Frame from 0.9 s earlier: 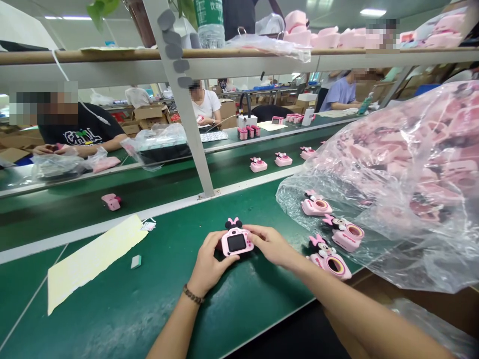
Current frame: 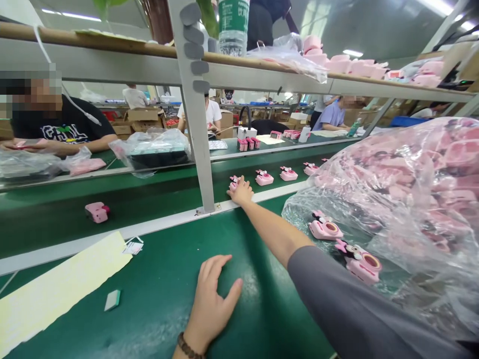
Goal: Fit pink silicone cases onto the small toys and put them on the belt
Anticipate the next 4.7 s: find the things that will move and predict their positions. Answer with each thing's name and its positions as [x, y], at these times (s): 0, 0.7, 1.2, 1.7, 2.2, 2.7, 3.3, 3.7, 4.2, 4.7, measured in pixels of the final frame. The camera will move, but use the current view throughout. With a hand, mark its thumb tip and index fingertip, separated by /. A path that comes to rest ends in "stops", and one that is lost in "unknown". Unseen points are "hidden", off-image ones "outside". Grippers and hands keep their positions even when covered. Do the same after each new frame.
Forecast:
pink toy camera in mouse case: [235, 186] [248, 186] stops
pink silicone mouse case: [338, 297] [300, 291] [241, 281] [210, 288] [232, 281] [232, 285] [218, 278] [217, 274] [219, 269] [219, 267]
small pink toy camera: [97, 211] [97, 211] [97, 211] [97, 211] [97, 211] [118, 208] [233, 290] [226, 283] [221, 280] [219, 278]
left hand: [235, 279]/[231, 260] [252, 302]/[238, 263] [239, 294]/[231, 263] [224, 289]/[213, 256] [239, 293]/[227, 261] [233, 282]/[224, 267] [235, 301]/[226, 263] [234, 311]/[226, 261] [235, 296]/[223, 259] [234, 289]/[220, 260]
right hand: [230, 191]/[240, 179] [303, 304]/[283, 268] [254, 297]/[250, 256] [232, 270]/[224, 253] [125, 229]/[115, 203] [125, 219]/[117, 204] [249, 295]/[230, 267] [235, 285]/[219, 267] [233, 280]/[223, 261] [228, 279]/[236, 270]

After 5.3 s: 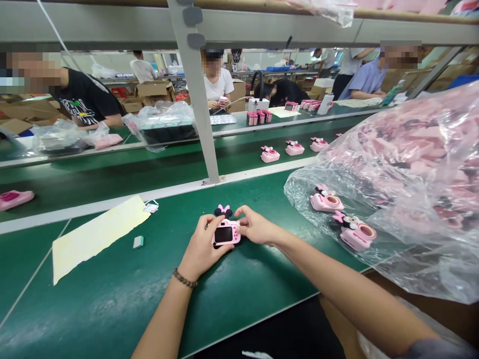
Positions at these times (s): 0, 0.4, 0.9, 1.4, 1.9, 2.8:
pink silicone mouse case: [226, 228] [236, 237] [244, 236] [237, 156] stops
small pink toy camera: [226, 234] [233, 242] [238, 240] [236, 158] stops
left hand: [231, 245]/[225, 220] [244, 255]/[231, 224] [236, 245]/[233, 220] [224, 235]/[220, 214] [230, 233]/[226, 217] unknown
right hand: [235, 232]/[236, 219] [247, 226]/[233, 231] [239, 227]/[225, 229] [224, 158]/[235, 150] [255, 231]/[255, 213] unknown

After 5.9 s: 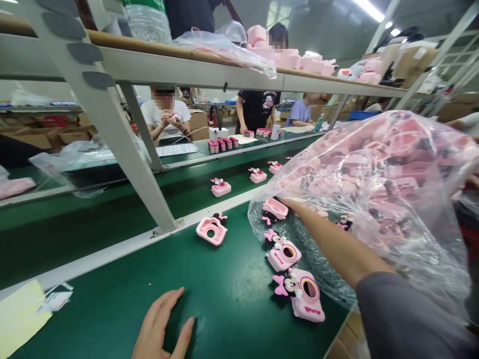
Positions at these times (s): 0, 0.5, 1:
pink silicone mouse case: [212, 231] [211, 226] [133, 302]
pink silicone mouse case: hidden [248, 232] [215, 259]
left hand: [188, 314]/[182, 292] [220, 235]/[212, 218] [161, 284]/[129, 280]

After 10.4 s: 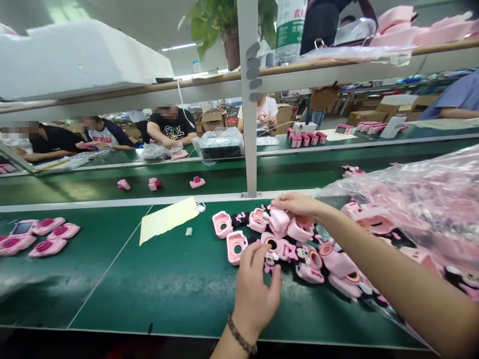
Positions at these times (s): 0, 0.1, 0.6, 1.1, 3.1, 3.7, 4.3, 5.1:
pink silicone mouse case: [279, 219] [270, 219] stops
pink silicone mouse case: [301, 228] [301, 228] [308, 222] [284, 261] hidden [232, 315] [222, 312] [270, 305]
small pink toy camera: [197, 182] [197, 182] [197, 182] [197, 182] [201, 182] [241, 318] [228, 316] [263, 308]
left hand: [275, 268]/[273, 247] [263, 258]/[259, 239] [256, 243]/[251, 228] [280, 280]/[260, 231] unknown
right hand: [270, 202]/[274, 208] [267, 206]/[267, 206] [302, 236]/[301, 210] [277, 239]/[273, 271] [209, 193]/[204, 183] [255, 334]/[242, 295] [248, 331]/[226, 295] [274, 319]/[276, 299]

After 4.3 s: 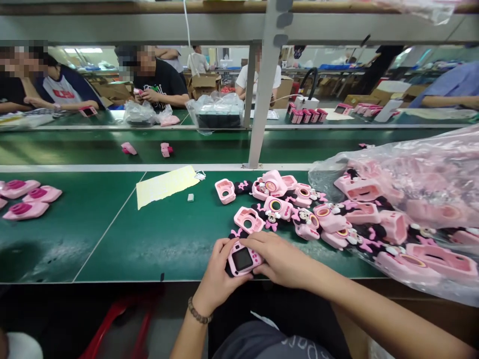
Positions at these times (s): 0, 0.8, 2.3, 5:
pink silicone mouse case: [241, 255] [274, 249] [289, 245] [277, 147]
small pink toy camera: [244, 259] [275, 251] [294, 247] [277, 146]
small pink toy camera: [166, 150] [166, 150] [166, 150] [180, 142]
left hand: [251, 274]/[242, 240] [279, 269]/[270, 236] [291, 263]/[283, 230] unknown
right hand: [259, 271]/[238, 246] [283, 261]/[283, 247] [315, 244]/[302, 236] [185, 155]/[183, 145]

